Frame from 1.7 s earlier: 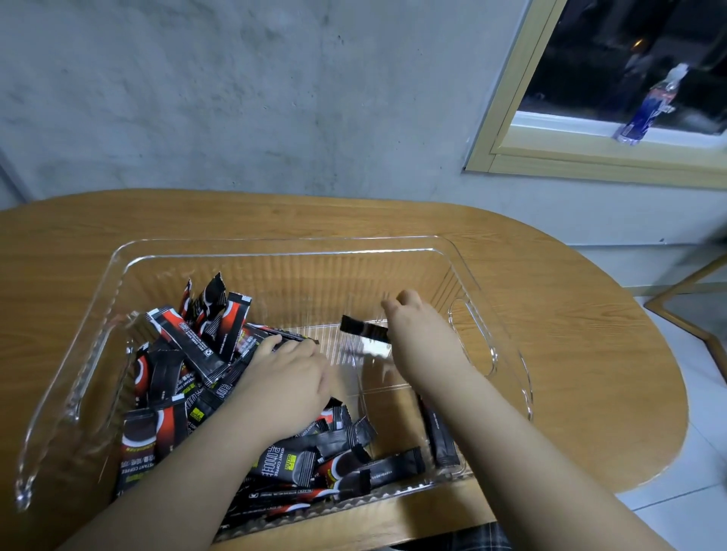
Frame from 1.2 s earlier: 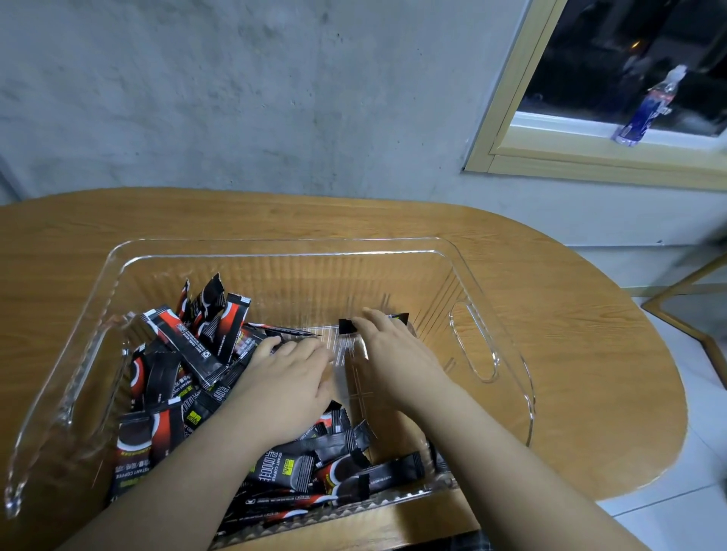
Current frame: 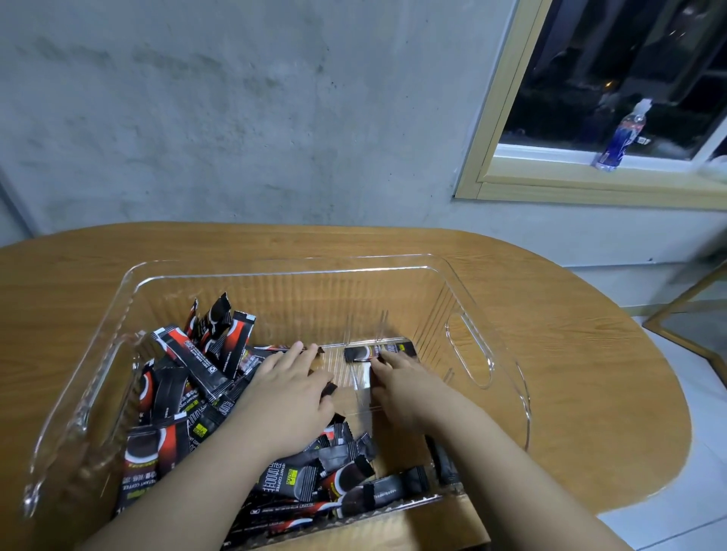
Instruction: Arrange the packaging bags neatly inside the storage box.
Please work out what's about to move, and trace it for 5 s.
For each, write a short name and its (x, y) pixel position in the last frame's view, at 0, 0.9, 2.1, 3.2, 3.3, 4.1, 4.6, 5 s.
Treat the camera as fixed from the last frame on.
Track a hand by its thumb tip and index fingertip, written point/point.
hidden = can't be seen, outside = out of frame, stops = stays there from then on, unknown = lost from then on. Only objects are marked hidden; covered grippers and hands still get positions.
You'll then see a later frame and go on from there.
black and red coffee sachet: (441, 457) (422, 460) (376, 371) (375, 347) (379, 353) stops
black and red coffee sachet: (284, 351) (284, 351) (284, 351) (331, 358) (341, 366) (358, 390) (377, 398) (374, 405)
black and red coffee sachet: hidden hidden hidden hidden hidden hidden (326, 381) (333, 397)
left hand: (332, 379)/(336, 359) (332, 399)/(337, 380) (333, 396)/(324, 362) (341, 395)/(331, 385) (346, 389)/(346, 351) (326, 384)/(327, 376) (325, 384)/(324, 394) (329, 380)/(328, 384)
right hand: (375, 384)/(370, 345) (431, 466)/(422, 417) (400, 381)/(382, 375) (356, 365)/(341, 337) (352, 367)/(339, 347) (384, 396)/(354, 373) (413, 393)/(392, 386) (392, 397)/(370, 387)

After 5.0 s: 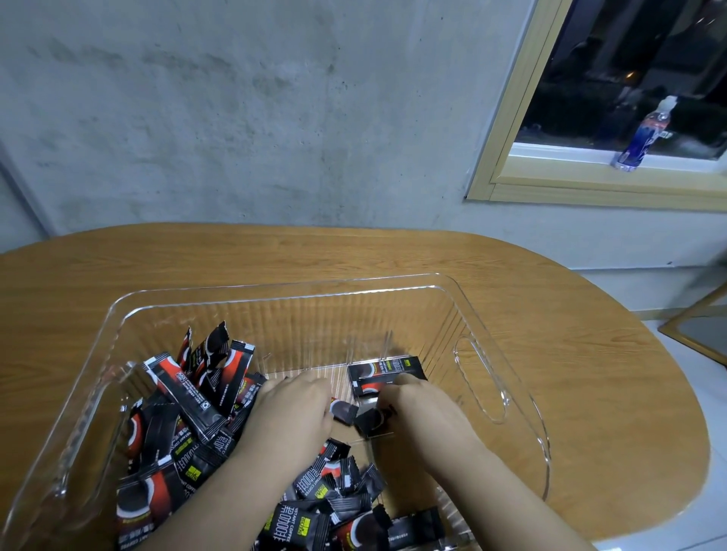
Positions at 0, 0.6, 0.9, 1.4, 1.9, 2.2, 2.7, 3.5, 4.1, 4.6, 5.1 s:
black and red coffee sachet: (381, 418) (384, 405) (382, 409) (379, 406) (375, 403) (375, 403) (375, 403) (375, 403) (377, 404) (394, 403) (394, 403)
black and red coffee sachet: (338, 410) (336, 401) (336, 409) (344, 405) (368, 422) (379, 427) (382, 426) (384, 428) (390, 431) (398, 431) (398, 431)
black and red coffee sachet: hidden hidden hidden hidden hidden hidden hidden hidden hidden (349, 479) (396, 487)
left hand: (335, 392)/(333, 396) (333, 398)/(330, 374) (331, 398)/(328, 377) (347, 392)/(344, 375) (349, 403)/(343, 398) (357, 410)/(355, 402) (359, 412)/(365, 396) (356, 421)/(370, 393) (359, 421)/(379, 394) (368, 432)/(342, 443) (353, 439)/(342, 440)
right hand: (399, 411)/(377, 400) (409, 404)/(395, 390) (397, 411)/(396, 409) (347, 407)/(345, 388) (397, 420)/(382, 395) (405, 425)/(389, 406) (400, 423)/(377, 403) (402, 427)/(372, 385) (405, 427)/(380, 394) (370, 492)/(356, 472) (409, 458)/(394, 430)

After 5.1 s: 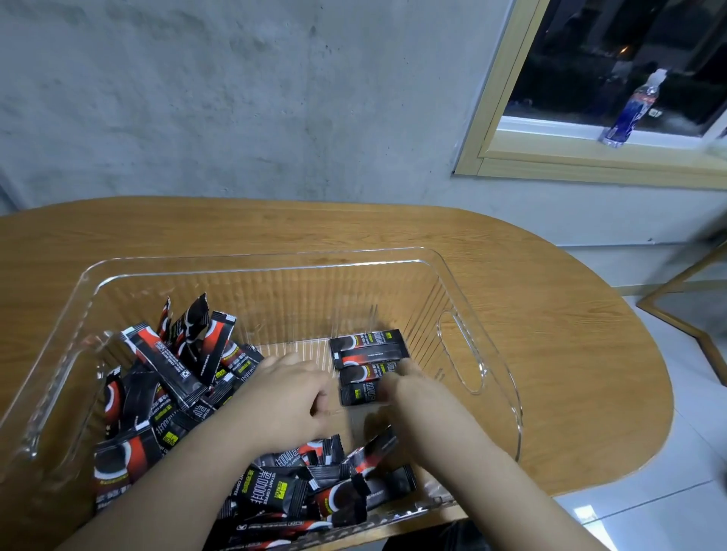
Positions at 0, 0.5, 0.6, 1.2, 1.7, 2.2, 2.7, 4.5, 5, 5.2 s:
black and red coffee sachet: (377, 448) (374, 428) (376, 422) stops
black and red coffee sachet: (385, 486) (385, 486) (385, 486) (385, 486) (384, 467) (382, 433) (382, 436) (372, 437) stops
black and red coffee sachet: (316, 473) (316, 473) (316, 473) (316, 473) (316, 473) (316, 473) (316, 473) (316, 473) (324, 471) (332, 456)
left hand: (336, 406)/(326, 407) (355, 437)/(322, 443) (354, 434)/(322, 439) (339, 433)/(317, 438) (329, 432)/(319, 436) (327, 431)/(323, 437) (346, 419)/(350, 397) (346, 410)/(350, 396) (337, 398)/(337, 407) (335, 398)/(334, 410)
right hand: (391, 423)/(377, 397) (371, 420)/(375, 396) (376, 410)/(376, 389) (380, 421)/(365, 408) (399, 450)/(389, 437) (410, 433)/(384, 404) (386, 430)/(375, 409) (388, 427)/(379, 422) (329, 460)/(323, 455) (367, 430)/(356, 437)

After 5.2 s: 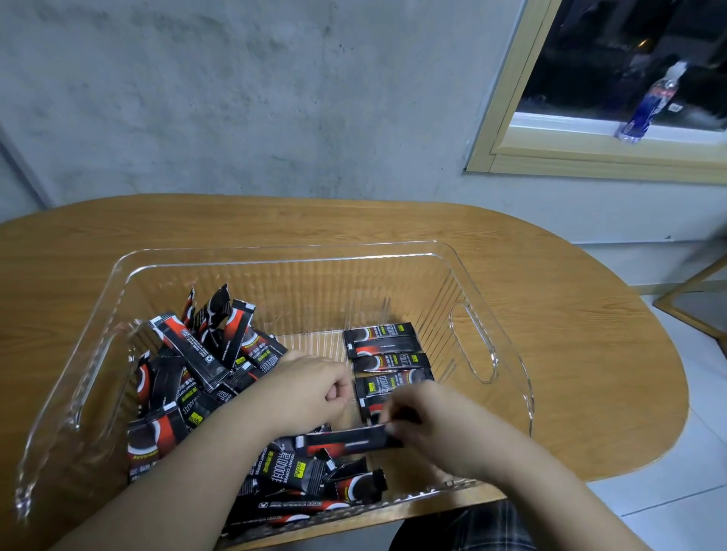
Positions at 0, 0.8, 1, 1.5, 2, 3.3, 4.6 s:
black and red coffee sachet: (348, 440) (396, 463) (396, 452) (397, 448) (398, 440) stops
black and red coffee sachet: (353, 489) (353, 489) (353, 489) (370, 463) (405, 482) hidden (422, 469)
black and red coffee sachet: hidden hidden hidden hidden (352, 490) (352, 490) (391, 379)
left hand: (349, 386)/(348, 398) (349, 391)/(345, 401) (350, 390)/(346, 403) (359, 392)/(344, 405) (355, 395)/(341, 406) (356, 391)/(341, 405) (356, 414)/(351, 393)
right hand: (381, 416)/(370, 422) (405, 454)/(392, 436) (397, 432)/(384, 423) (387, 436)/(385, 441) (419, 452)/(406, 444) (373, 456)/(360, 453) (422, 345)/(416, 362)

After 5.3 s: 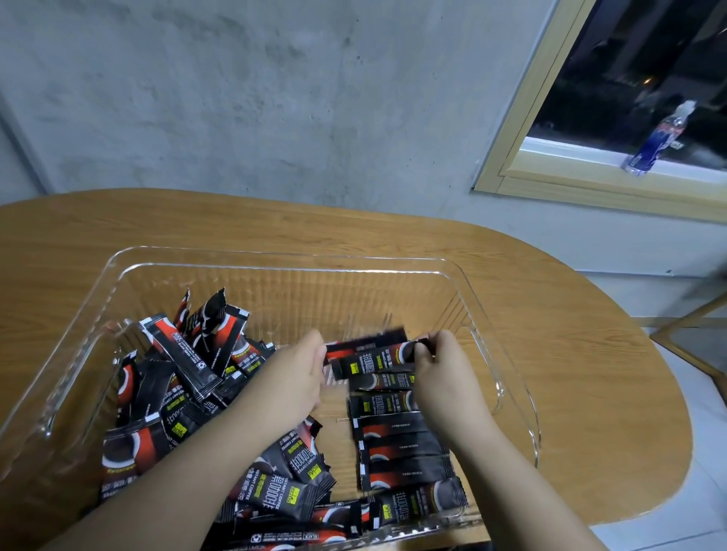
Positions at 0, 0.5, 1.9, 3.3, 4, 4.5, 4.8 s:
black and red coffee sachet: (384, 359) (371, 346) stops
black and red coffee sachet: (363, 343) (335, 324) (372, 371) stops
black and red coffee sachet: (329, 515) (329, 515) (329, 515) (375, 389) (363, 386) (371, 387) (369, 395)
left hand: (322, 340)/(317, 367) (292, 338)/(302, 353) (333, 387)/(337, 394) (347, 359)/(339, 383) (347, 382)/(333, 388) (346, 384)/(345, 352) (345, 388)/(353, 344)
right hand: (418, 337)/(413, 350) (422, 353)/(410, 333) (354, 427)/(352, 424) (417, 359)/(407, 362) (381, 392)/(375, 390) (401, 392)/(397, 390) (370, 385)/(386, 386)

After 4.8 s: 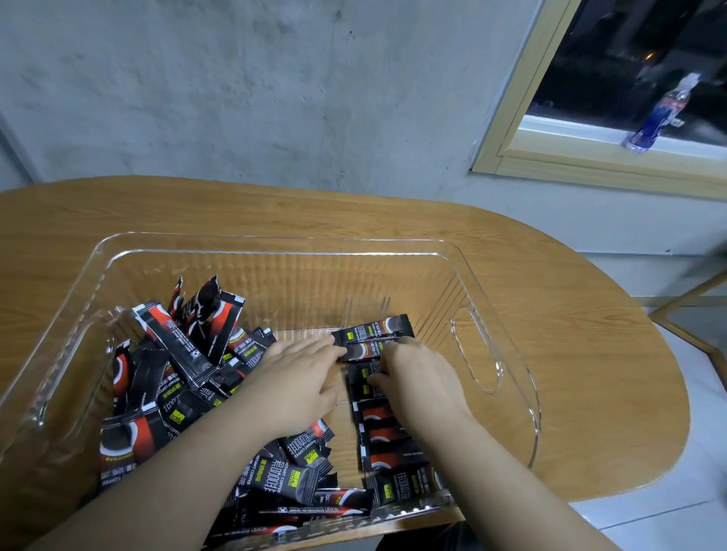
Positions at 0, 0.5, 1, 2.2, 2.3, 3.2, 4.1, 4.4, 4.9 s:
black and red coffee sachet: (338, 498) (338, 498) (338, 498) (338, 498) (338, 498) (376, 381) (385, 388) stops
black and red coffee sachet: (311, 511) (311, 511) (311, 511) (311, 511) (311, 511) (311, 511) (311, 511) (311, 508) (362, 420)
left hand: (344, 372)/(351, 328) (342, 373)/(355, 333) (333, 362)/(338, 335) (328, 378)/(313, 391) (330, 379)/(313, 391) (331, 381)/(317, 390) (335, 378)/(325, 382) stops
right hand: (369, 367)/(385, 368) (400, 367)/(384, 367) (396, 361)/(371, 341) (355, 397)/(337, 400) (359, 441)/(347, 447) (436, 384)/(409, 346) (343, 482)/(349, 472) (324, 510)/(327, 498) (396, 402)/(375, 405)

